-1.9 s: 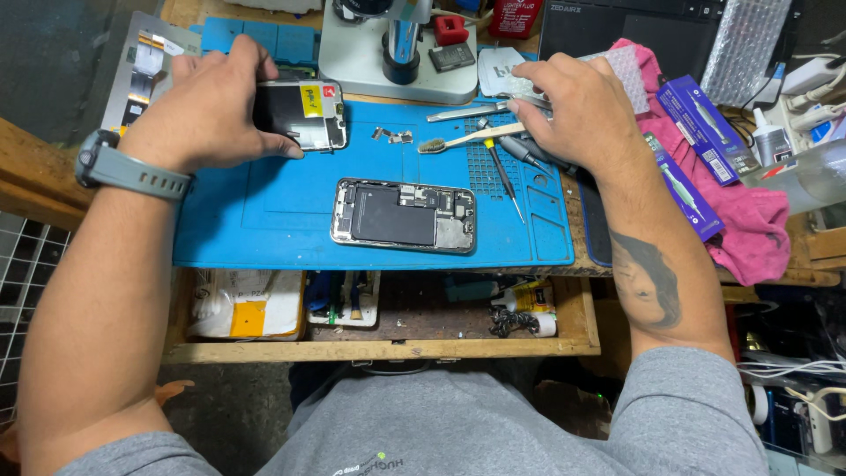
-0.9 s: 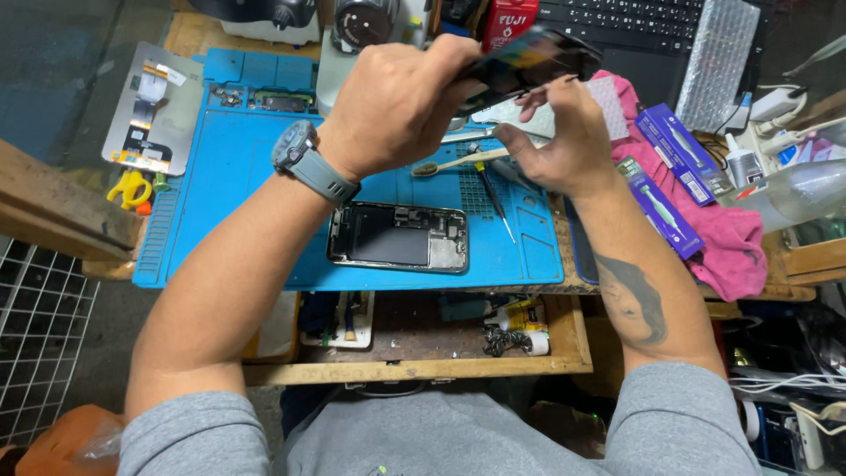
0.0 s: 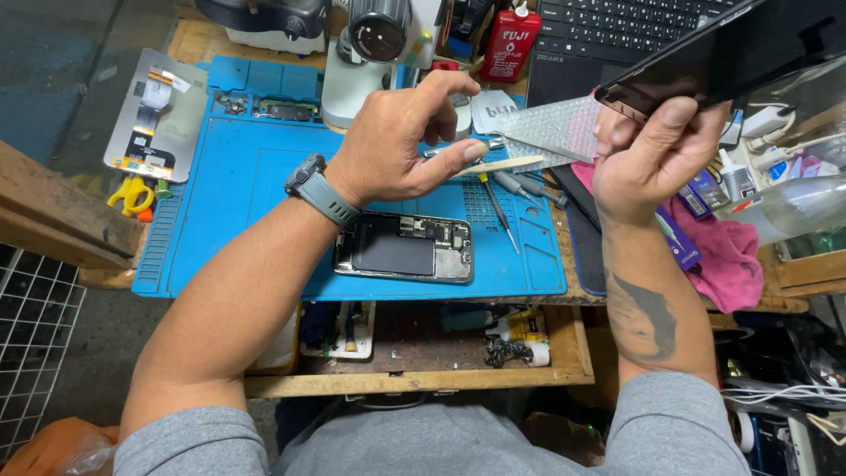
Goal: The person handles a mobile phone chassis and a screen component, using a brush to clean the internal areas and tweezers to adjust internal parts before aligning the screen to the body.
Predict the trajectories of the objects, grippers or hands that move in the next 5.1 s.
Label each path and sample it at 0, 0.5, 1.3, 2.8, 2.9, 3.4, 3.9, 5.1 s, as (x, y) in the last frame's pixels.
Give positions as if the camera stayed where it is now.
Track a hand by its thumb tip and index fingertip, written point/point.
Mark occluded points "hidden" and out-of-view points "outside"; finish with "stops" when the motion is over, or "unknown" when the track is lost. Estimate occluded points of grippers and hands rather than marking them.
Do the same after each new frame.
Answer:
phone screen assembly with yellow sticker: (727, 56) (747, 49) (783, 105) (499, 95) (509, 112) (508, 111) (514, 85) (497, 82)
left hand: (481, 150)/(473, 90) (471, 132)/(468, 92) (468, 134)/(465, 91) (460, 178)/(446, 165) (456, 169)/(434, 161) (443, 137)/(430, 130) (438, 112)/(426, 102) (457, 141)/(433, 54)
right hand: (683, 108)/(672, 81) (687, 79)/(724, 31) (724, 61)/(827, 101) (487, 149)/(483, 147) (482, 149)/(483, 141) (505, 131)/(513, 114) (521, 112)/(589, 68) (528, 101)/(555, 61)

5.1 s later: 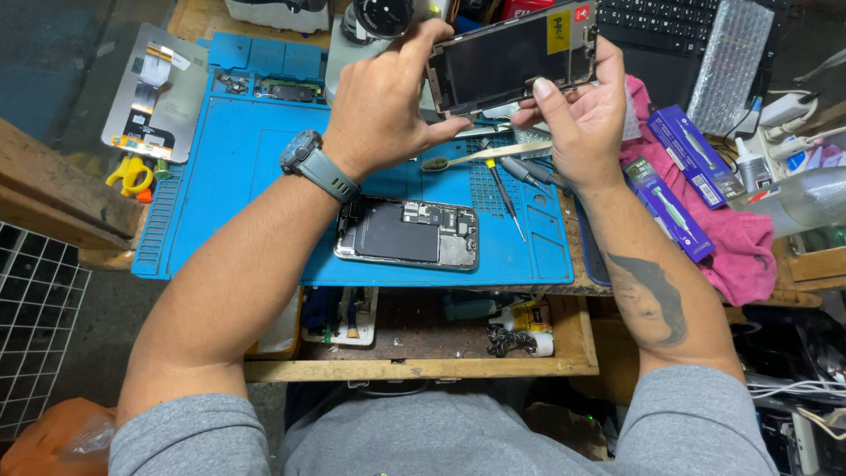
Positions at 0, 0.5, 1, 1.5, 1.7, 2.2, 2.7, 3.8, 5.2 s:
phone screen assembly with yellow sticker: (512, 61) (514, 64) (513, 68) (508, 79) (510, 86) (510, 90) (513, 89) (514, 87) (494, 101)
left hand: (467, 122)/(447, 28) (468, 122)/(445, 35) (467, 126)/(446, 39) (462, 128)/(450, 50) (458, 136)/(447, 52) (459, 141)/(449, 56) (462, 140)/(453, 54) (464, 139)/(449, 58) (440, 135)/(448, 49)
right hand: (542, 82)/(572, 40) (579, 94)/(574, 34) (584, 99)/(570, 37) (564, 90)/(569, 41) (561, 95)/(570, 45) (554, 96)/(571, 46) (549, 92)/(570, 51) (552, 83)/(558, 63) (552, 95)/(551, 64)

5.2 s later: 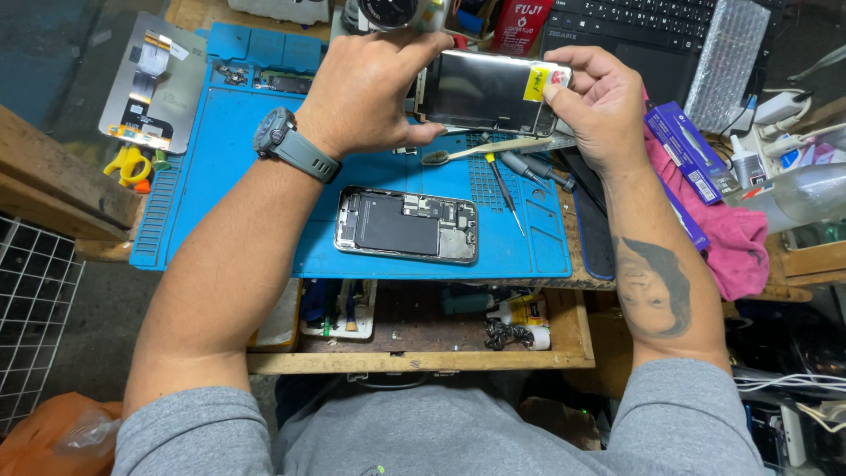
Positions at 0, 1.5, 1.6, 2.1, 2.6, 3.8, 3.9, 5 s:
phone screen assembly with yellow sticker: (492, 94) (493, 78) stops
left hand: (438, 128)/(447, 40) (443, 114)/(445, 26) stops
right hand: (550, 88)/(549, 56) (529, 89)/(550, 67) (530, 86)/(551, 68) (543, 85)/(552, 61) (559, 75)/(554, 59) (556, 84)/(588, 41) (555, 85)/(588, 41) (551, 86)/(584, 47)

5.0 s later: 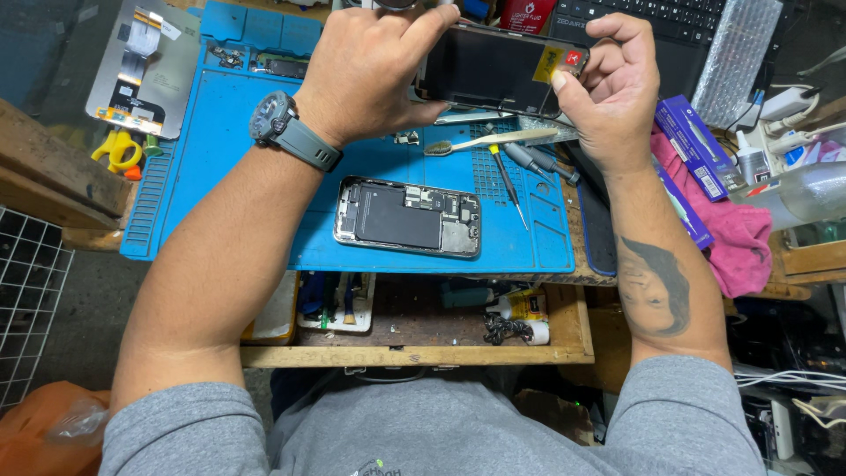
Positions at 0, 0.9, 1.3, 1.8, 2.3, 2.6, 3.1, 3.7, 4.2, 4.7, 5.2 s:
right hand: (557, 77)/(593, 36) (560, 71)/(572, 54) (563, 66)/(559, 49) (562, 67)/(563, 50) (562, 76)/(567, 51) (569, 68)/(567, 54) (562, 77)/(563, 42) (547, 74)/(561, 34) (549, 75)/(563, 36) (542, 77)/(554, 48) (544, 77)/(564, 27)

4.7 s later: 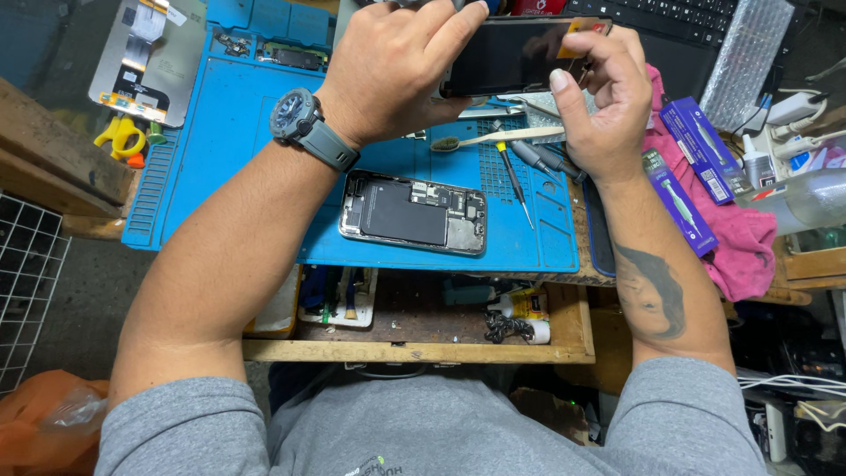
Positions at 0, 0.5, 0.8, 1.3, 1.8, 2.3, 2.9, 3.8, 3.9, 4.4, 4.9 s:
left hand: (456, 98)/(475, 9) (458, 100)/(473, 7) (457, 102)/(475, 12) (457, 105)/(488, 12) (460, 105)/(491, 11) (460, 106)/(489, 10) (466, 106)/(484, 11) (471, 112)/(471, 8) (473, 112)/(470, 11) stops
right hand: (557, 74)/(571, 45) (559, 74)/(582, 23) (561, 72)/(580, 28) (559, 59)/(577, 43) (561, 59)/(580, 50) (562, 58)/(581, 55) (567, 58)/(595, 41) (621, 76)/(640, 26) (621, 76)/(640, 26) (601, 85)/(650, 11) (581, 95)/(657, 2)

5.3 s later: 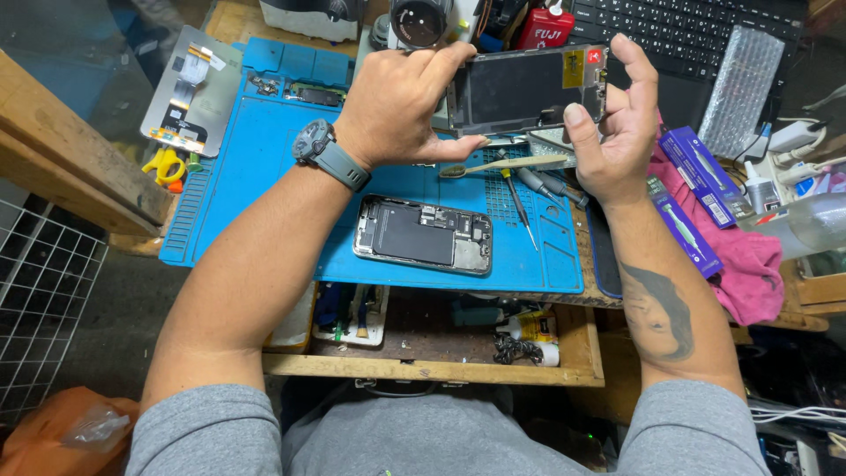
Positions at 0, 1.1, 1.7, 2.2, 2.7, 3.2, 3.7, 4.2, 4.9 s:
phone screen assembly with yellow sticker: (526, 91) (523, 84) (524, 86) (523, 85) (518, 86) (519, 88) (513, 102) (514, 107) (514, 114)
left hand: (482, 142)/(467, 45) (470, 141)/(450, 61) (473, 147)/(448, 69) (472, 143)/(448, 64) (474, 141)/(449, 60) (470, 142)/(453, 54) (470, 150)/(458, 62) (469, 150)/(467, 62) (472, 153)/(467, 59)
right hand: (573, 109)/(624, 51) (575, 125)/(578, 68) (592, 122)/(577, 73) (582, 126)/(574, 77) (609, 125)/(583, 65) (607, 108)/(607, 57) (520, 149)/(586, 62) (523, 148)/(578, 67) (521, 158)/(584, 68)

